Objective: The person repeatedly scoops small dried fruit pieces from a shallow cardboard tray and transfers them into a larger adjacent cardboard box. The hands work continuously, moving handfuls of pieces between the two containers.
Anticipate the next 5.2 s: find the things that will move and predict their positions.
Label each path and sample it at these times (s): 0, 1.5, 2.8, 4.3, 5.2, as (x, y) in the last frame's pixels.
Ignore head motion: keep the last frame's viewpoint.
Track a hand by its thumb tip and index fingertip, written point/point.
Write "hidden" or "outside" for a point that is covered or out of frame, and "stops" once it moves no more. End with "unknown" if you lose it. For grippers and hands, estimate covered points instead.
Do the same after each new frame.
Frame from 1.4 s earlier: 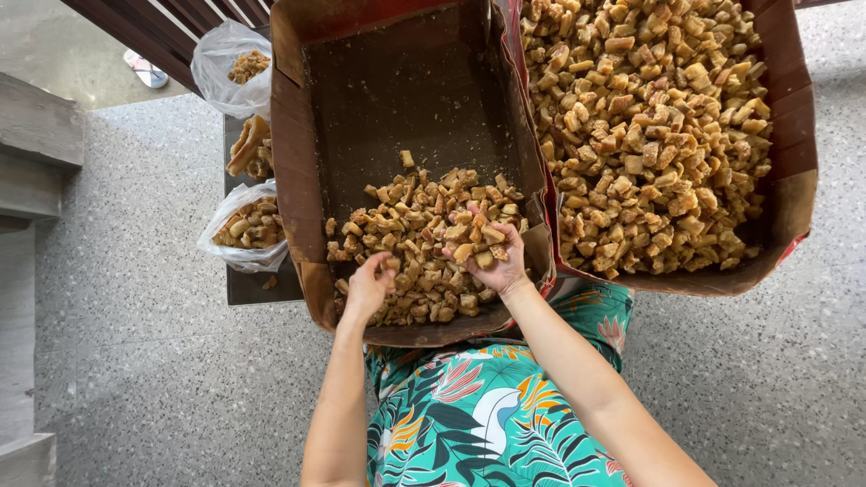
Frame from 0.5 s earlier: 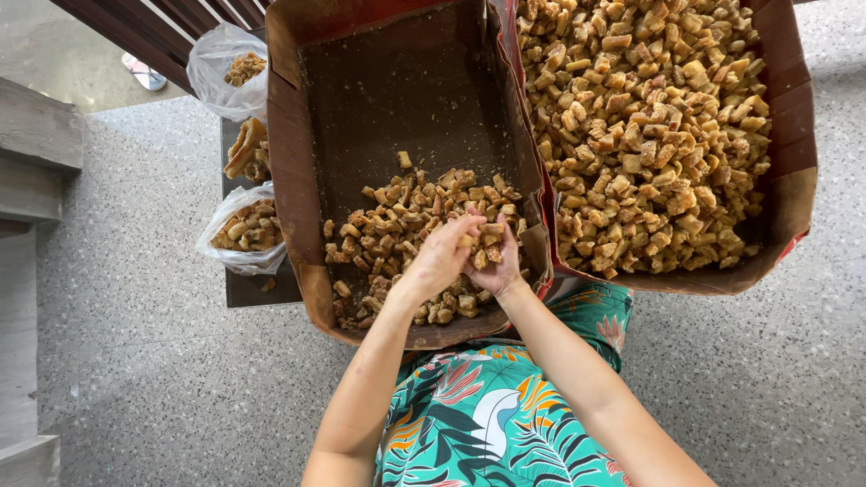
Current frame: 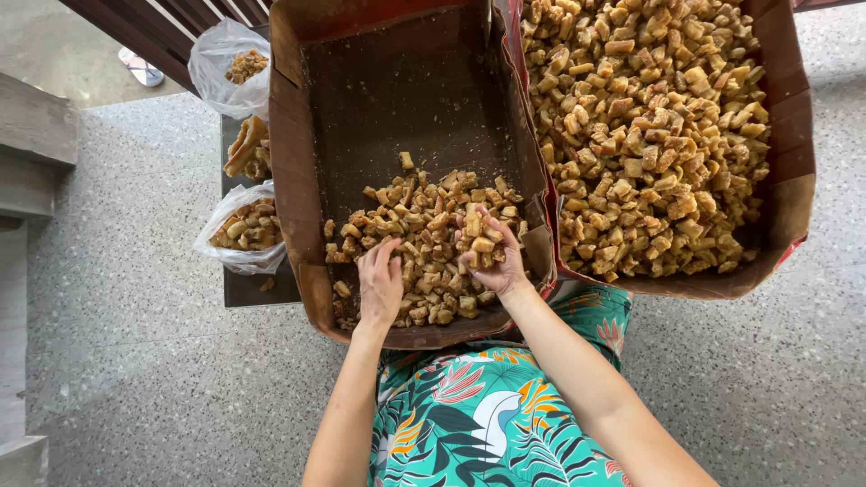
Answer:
handful of golden dried pieces: (482, 238) (475, 244) (666, 106) hidden hidden
left hand: (397, 260)/(396, 239) (446, 241)/(458, 258) (424, 240)/(437, 235) (399, 249)/(389, 231) (473, 242)/(477, 237)
right hand: (493, 219)/(480, 205) (489, 219)/(463, 209) (680, 80)/(730, 72) (434, 258)/(425, 235) (478, 220)/(447, 219)

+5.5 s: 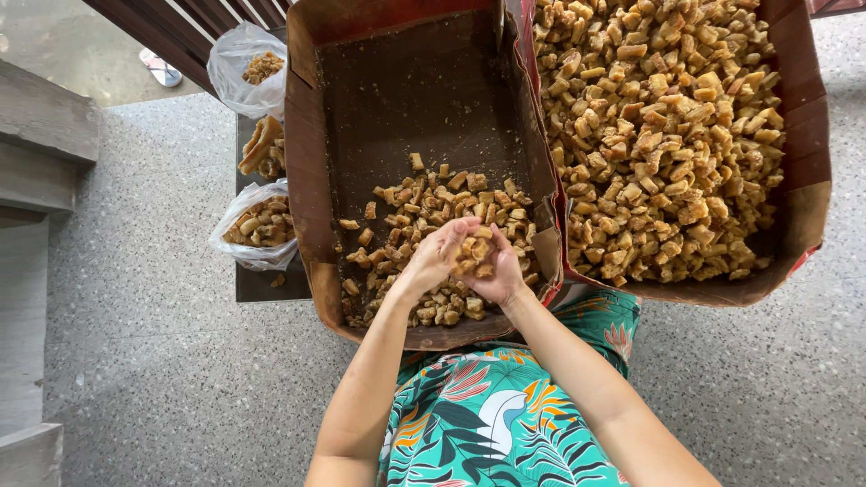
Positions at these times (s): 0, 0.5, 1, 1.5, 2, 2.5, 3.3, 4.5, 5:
handful of golden dried pieces: (475, 253) (490, 245) (483, 245) (482, 250) (487, 244) (715, 133) hidden hidden hidden
left hand: (461, 225)/(479, 222) (414, 233)/(409, 215) (411, 254)/(413, 239) (459, 252)/(461, 235) (405, 240)/(409, 223) (416, 242)/(430, 231) (369, 252)/(379, 251) (445, 200)/(422, 156) (423, 253)/(434, 219)
right hand: (495, 224)/(467, 224) (504, 221)/(492, 219) (502, 224)/(486, 219) (503, 224)/(473, 215) (503, 220)/(485, 221) (758, 98)/(751, 100) (471, 247)/(475, 221) (466, 198)/(481, 161) (461, 248)/(459, 224)

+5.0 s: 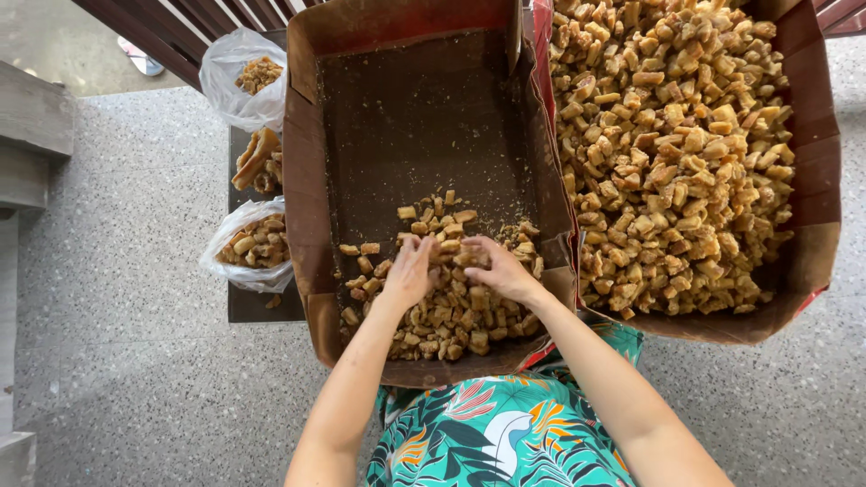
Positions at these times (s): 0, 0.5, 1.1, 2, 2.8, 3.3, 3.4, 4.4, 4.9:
handful of golden dried pieces: hidden (486, 264) (476, 276) (510, 260) (484, 271) (480, 271) (480, 270) hidden hidden
left hand: (425, 269)/(437, 234) (456, 276)/(456, 263) (448, 272)/(469, 234) (455, 276)/(454, 253) (459, 291)/(494, 237) (450, 266)/(467, 240) (432, 268)/(446, 244) (466, 282)/(450, 236) (450, 285)/(447, 282)
right hand: (466, 268)/(464, 242) (519, 239)/(487, 241) (492, 253)/(470, 240) (529, 240)/(518, 235) (503, 242)/(469, 243) (497, 246)/(472, 244) (492, 253)/(477, 240) (590, 180)/(590, 163) (466, 272)/(462, 253)

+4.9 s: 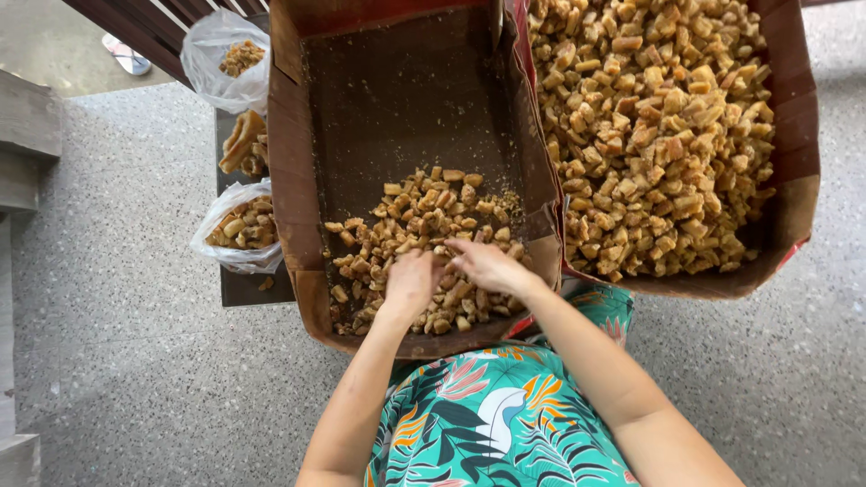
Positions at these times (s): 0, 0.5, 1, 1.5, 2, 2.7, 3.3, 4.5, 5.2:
handful of golden dried pieces: hidden hidden hidden hidden hidden (439, 260) (455, 250) (490, 240) (479, 240)
left hand: (439, 271)/(436, 268) (521, 302)/(531, 277) (437, 259)/(444, 247) (449, 289)/(443, 239) (435, 287)/(424, 252) (449, 263)/(447, 245) (441, 226)/(436, 224) (432, 260)/(439, 230) (418, 267)/(422, 256)
right hand: (453, 257)/(450, 238) (554, 216)/(538, 184) (530, 198)/(518, 179) (494, 272)/(487, 245) (448, 279)/(440, 247) (474, 222)/(442, 234) (488, 222)/(451, 226) (514, 218)/(489, 214) (512, 214)/(478, 209)

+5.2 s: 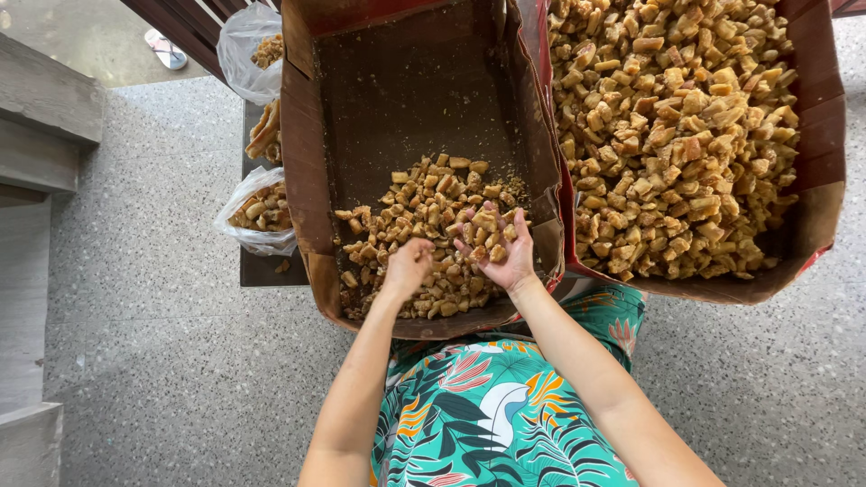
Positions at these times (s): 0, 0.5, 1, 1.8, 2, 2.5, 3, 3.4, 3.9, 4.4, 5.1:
handful of golden dried pieces: (487, 234) (488, 245) (519, 222) hidden hidden hidden hidden hidden hidden hidden hidden
handful of golden dried pieces: hidden hidden hidden hidden hidden (455, 247) (478, 248) (486, 246) (467, 246) (474, 251) (475, 249)
left hand: (427, 260)/(431, 249) (484, 226)/(493, 218) (353, 245)/(350, 232) (415, 264)/(398, 239) (402, 270)/(392, 242) (446, 227)/(455, 222) (436, 271)/(432, 242) (416, 274)/(409, 250) (432, 251)/(425, 226) (447, 240)/(467, 229) (426, 249)/(432, 232)
right hand: (521, 208)/(487, 203) (510, 212)/(477, 209) (532, 199)/(520, 190) (486, 220)/(480, 216) (484, 229)/(477, 225) (479, 217)/(451, 223) (501, 216)/(477, 216) (512, 215)/(480, 219) (503, 216)/(466, 213) stops

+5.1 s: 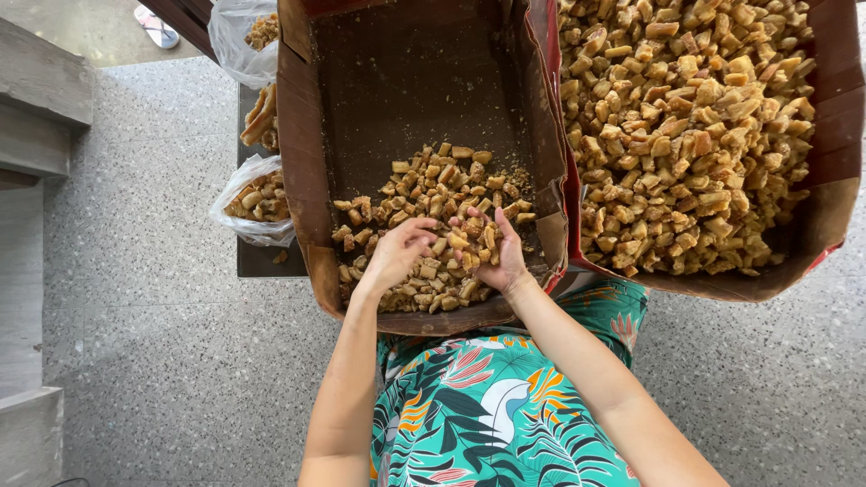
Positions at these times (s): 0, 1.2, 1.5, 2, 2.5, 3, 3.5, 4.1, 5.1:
handful of golden dried pieces: (476, 241) (711, 100) hidden hidden hidden hidden hidden hidden hidden
handful of golden dried pieces: hidden hidden hidden hidden (478, 233) (527, 218) (520, 216) (513, 212) (511, 196)
left hand: (426, 240)/(433, 223) (484, 221)/(462, 160) (457, 219)/(441, 192) (439, 244)/(439, 214) (454, 233)/(483, 206) (465, 269)/(474, 237) (449, 269)/(439, 235) (429, 251)/(433, 239) (460, 237)/(470, 227)
right hand: (502, 207)/(472, 209) (692, 83)/(754, 50) (544, 167)/(543, 154) (501, 212)/(494, 210) (508, 199)/(471, 197) (545, 194)/(533, 191) (543, 191)/(524, 189) (542, 191)/(517, 180) (533, 164)/(507, 169)

